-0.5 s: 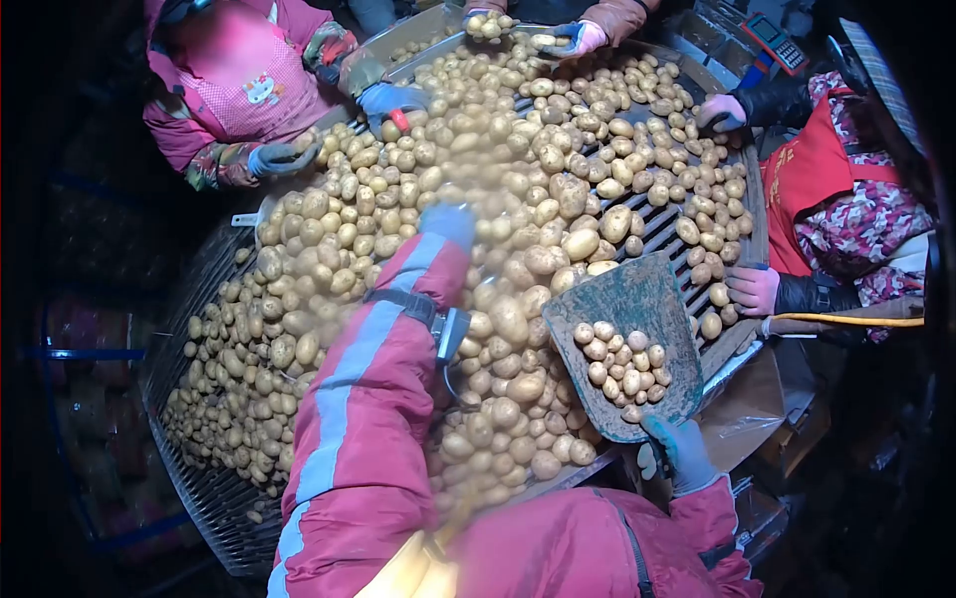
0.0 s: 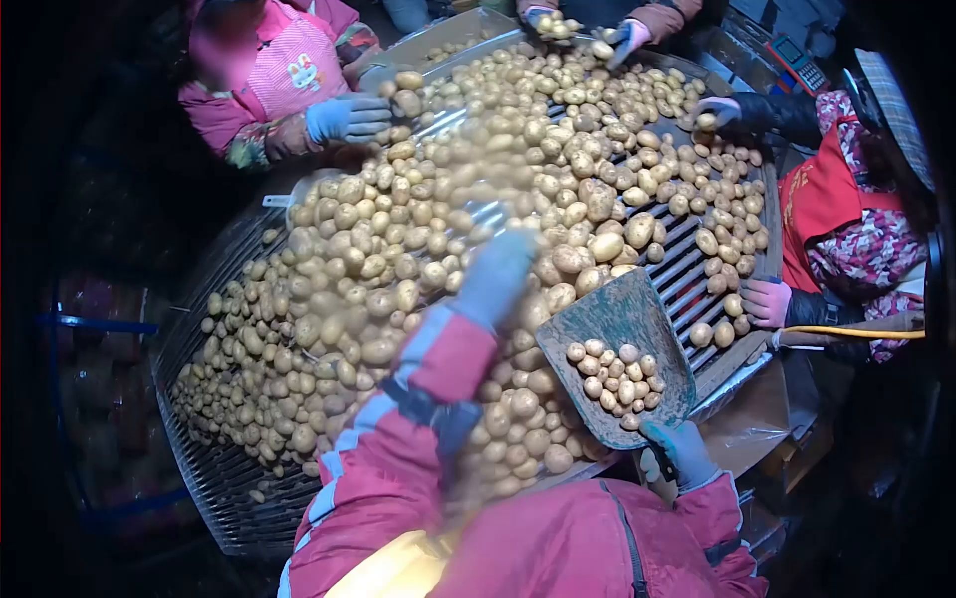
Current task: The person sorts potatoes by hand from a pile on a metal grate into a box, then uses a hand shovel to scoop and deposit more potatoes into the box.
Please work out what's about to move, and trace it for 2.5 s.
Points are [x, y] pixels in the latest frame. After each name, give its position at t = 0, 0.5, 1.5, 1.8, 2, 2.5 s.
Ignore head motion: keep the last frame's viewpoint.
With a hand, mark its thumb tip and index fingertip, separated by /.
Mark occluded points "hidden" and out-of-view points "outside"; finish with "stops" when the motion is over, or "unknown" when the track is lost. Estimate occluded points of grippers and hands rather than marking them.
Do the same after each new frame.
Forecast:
green hand shovel: [617, 356] [608, 361] [607, 356] [606, 355] [606, 354] [597, 353]
left hand: [536, 261]/[542, 252] [476, 280]/[460, 253] [442, 268]/[441, 256] [442, 281]/[445, 267] [444, 277]/[439, 259] [527, 329]/[518, 281]
right hand: [647, 424]/[645, 440] [637, 425]/[635, 438] [638, 418]/[634, 433] [637, 415]/[634, 432] [639, 416]/[636, 433] [632, 419]/[628, 423]

